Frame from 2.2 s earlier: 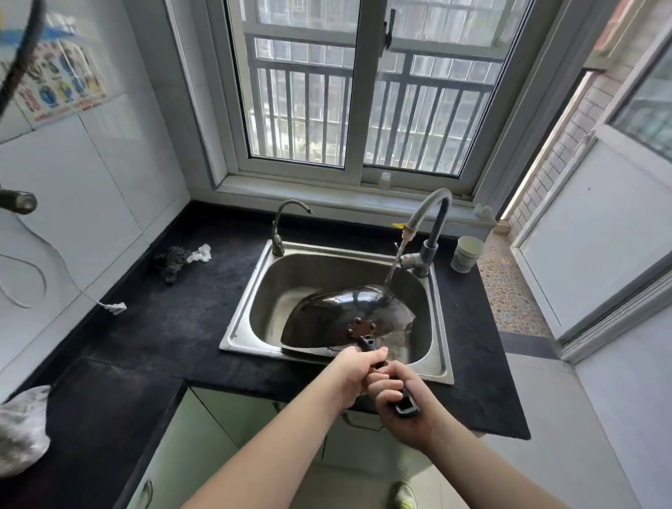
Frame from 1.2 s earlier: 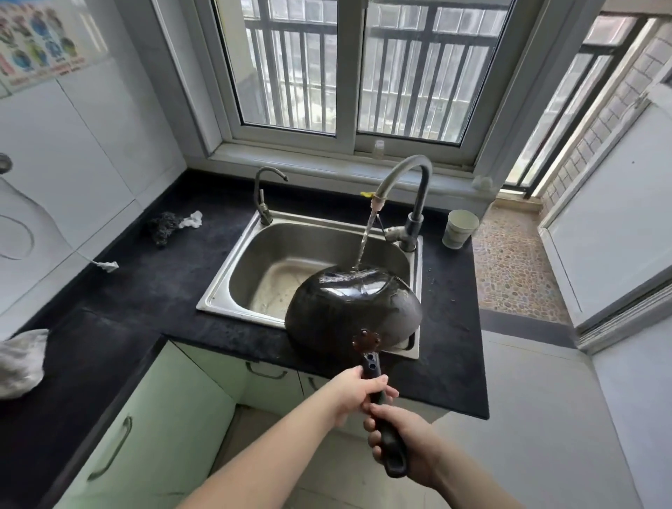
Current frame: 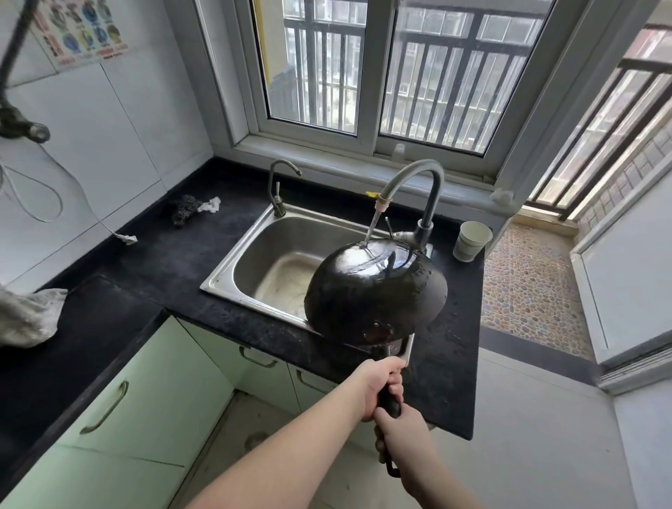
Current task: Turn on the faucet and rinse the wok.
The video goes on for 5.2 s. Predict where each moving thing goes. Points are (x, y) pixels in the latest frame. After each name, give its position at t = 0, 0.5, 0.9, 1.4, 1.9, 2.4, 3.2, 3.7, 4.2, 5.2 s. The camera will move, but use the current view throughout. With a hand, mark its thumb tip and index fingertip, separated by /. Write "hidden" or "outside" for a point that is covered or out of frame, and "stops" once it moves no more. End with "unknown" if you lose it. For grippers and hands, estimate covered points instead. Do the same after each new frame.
black wok: (375, 294) (356, 283) (351, 279) (346, 273) (346, 266) (349, 272) (335, 282) (340, 265) (327, 242) (316, 278)
left hand: (404, 367)/(389, 373) (384, 356)/(371, 359) (377, 342)/(368, 344) (366, 332)/(358, 332) (361, 328)/(353, 328) (360, 331)/(350, 330) (358, 331)/(354, 338) (355, 314)/(356, 325) (330, 285)/(344, 307) (330, 311)/(331, 329)
right hand: (379, 419)/(376, 425) (361, 403)/(358, 409) (352, 385)/(351, 387) (339, 365)/(338, 368) (335, 360)/(332, 367) (336, 363)/(333, 367) (327, 353)/(330, 355) (327, 324)/(341, 330) (308, 286)/(324, 298) unknown

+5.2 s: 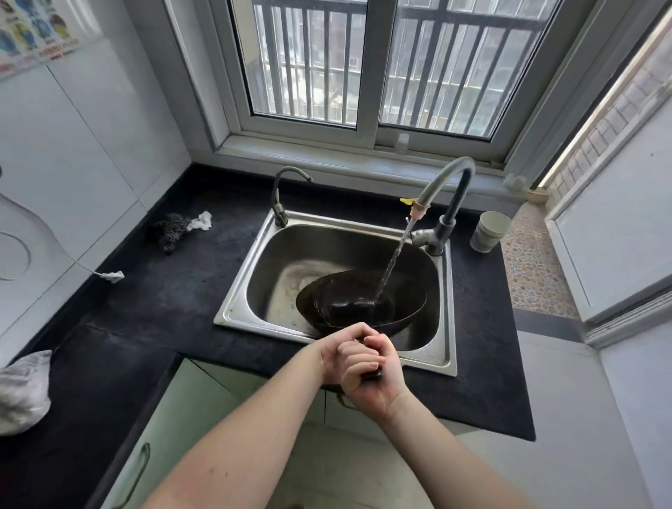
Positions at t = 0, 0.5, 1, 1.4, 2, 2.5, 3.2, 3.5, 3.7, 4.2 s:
black wok: (361, 302) (362, 299) (350, 299) (369, 293) (381, 291) (388, 292) (383, 296) (378, 303) (377, 307) (370, 306)
left hand: (389, 341)/(385, 356) (373, 355)/(387, 359) (372, 344)/(354, 353) (367, 363)/(352, 364) (379, 373)/(370, 369) (381, 373)/(373, 368) (385, 359)/(375, 358) (381, 349)/(371, 347) (375, 351)/(373, 350) (363, 357)/(370, 362)

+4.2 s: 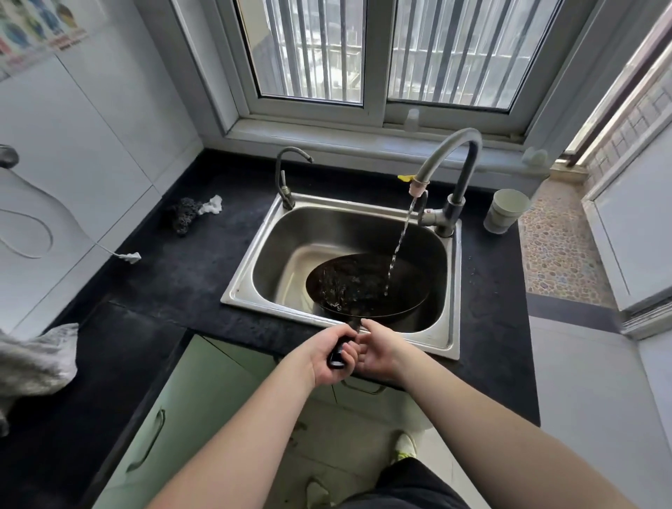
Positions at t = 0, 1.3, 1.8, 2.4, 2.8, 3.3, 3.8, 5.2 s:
black wok: (366, 287) (362, 269) (351, 281) (341, 280) (342, 268) (345, 252) (349, 242) (336, 270)
left hand: (358, 337)/(362, 341) (352, 353)/(346, 339) (338, 367)/(321, 361) (336, 318)/(321, 320) (347, 313)/(342, 305) (336, 354)/(336, 326) (337, 385)/(335, 391) (338, 352)/(338, 324)
right hand: (362, 320)/(349, 339) (330, 316)/(339, 326) (324, 324)/(323, 342) (316, 298)/(323, 316) (327, 289)/(331, 300) (320, 300)/(328, 322) (315, 333)/(328, 341) (320, 308)/(324, 327)

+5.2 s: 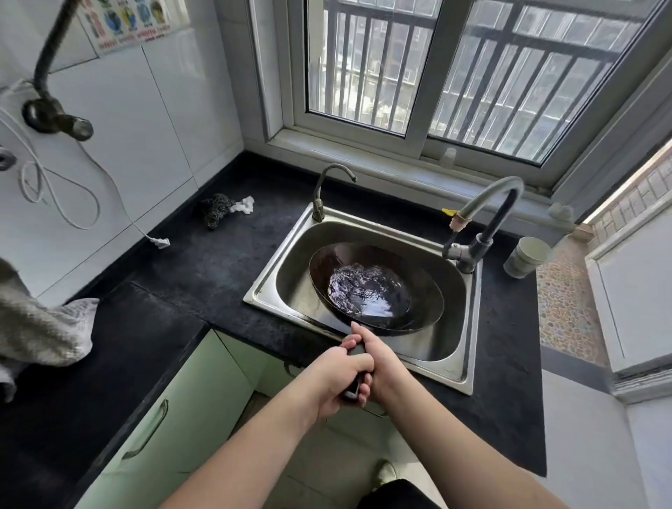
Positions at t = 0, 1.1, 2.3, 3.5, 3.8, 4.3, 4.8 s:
black wok: (375, 289) (383, 257) (376, 206) (376, 211) (383, 228) (398, 233) (412, 232)
left hand: (369, 368)/(370, 341) (331, 365)/(331, 348) (334, 376)/(335, 374) (326, 366)/(322, 368) (331, 370)/(327, 369) (363, 373)/(361, 371) (371, 369)/(372, 367)
right hand: (351, 323)/(357, 342) (328, 310)/(344, 332) (313, 307)/(319, 313) (312, 304)/(317, 307) (317, 311)/(324, 313) (339, 313)/(351, 313) (345, 311)/(358, 309)

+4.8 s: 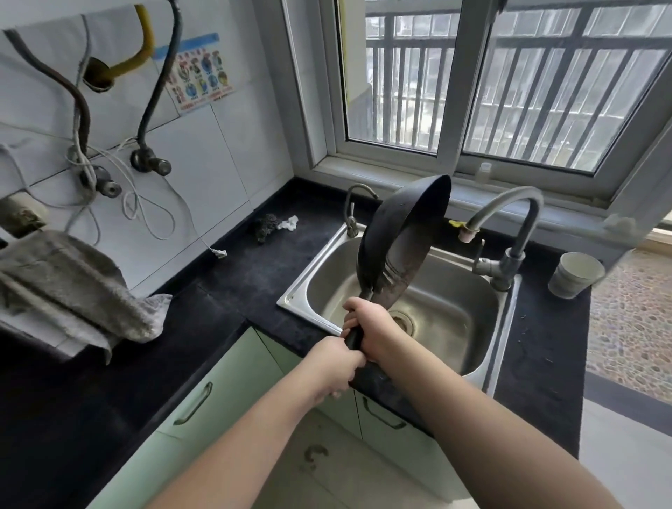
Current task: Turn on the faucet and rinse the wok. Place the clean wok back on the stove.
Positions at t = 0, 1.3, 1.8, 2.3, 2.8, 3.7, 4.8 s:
black wok: (402, 240) (420, 248) (417, 254) (422, 234) (425, 174) (409, 147) outside
left hand: (356, 364)/(354, 360) (375, 359)/(373, 351) (377, 356)/(376, 352) (372, 360)/(368, 352) (379, 349)/(374, 356) (392, 348)/(372, 356) outside
right hand: (343, 311)/(352, 309) (358, 311)/(369, 308) (358, 315)/(368, 310) (357, 309)/(367, 307) (358, 295)/(368, 294) (349, 280)/(361, 288) outside/(77, 508)

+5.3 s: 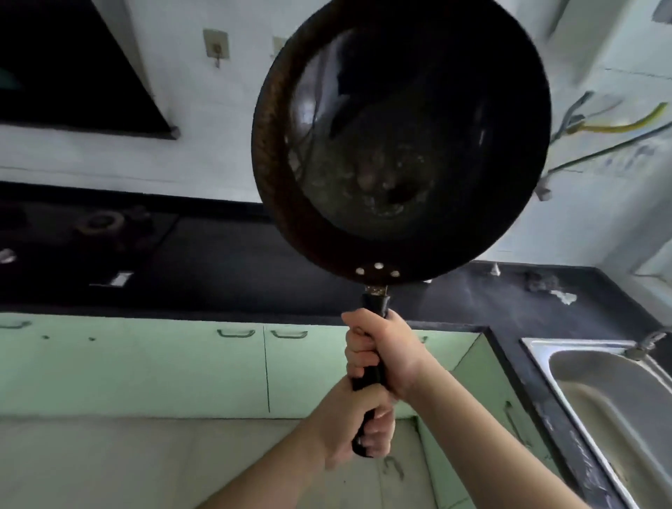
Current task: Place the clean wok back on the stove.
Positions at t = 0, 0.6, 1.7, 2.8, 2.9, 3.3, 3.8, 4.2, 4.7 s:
black wok: (401, 136) (175, 285) outside outside outside outside outside outside outside
left hand: (390, 414)/(367, 411) (244, 401)/(224, 418) outside outside outside outside outside outside outside
right hand: (343, 322)/(377, 333) (181, 374)/(213, 367) outside outside outside outside outside outside outside

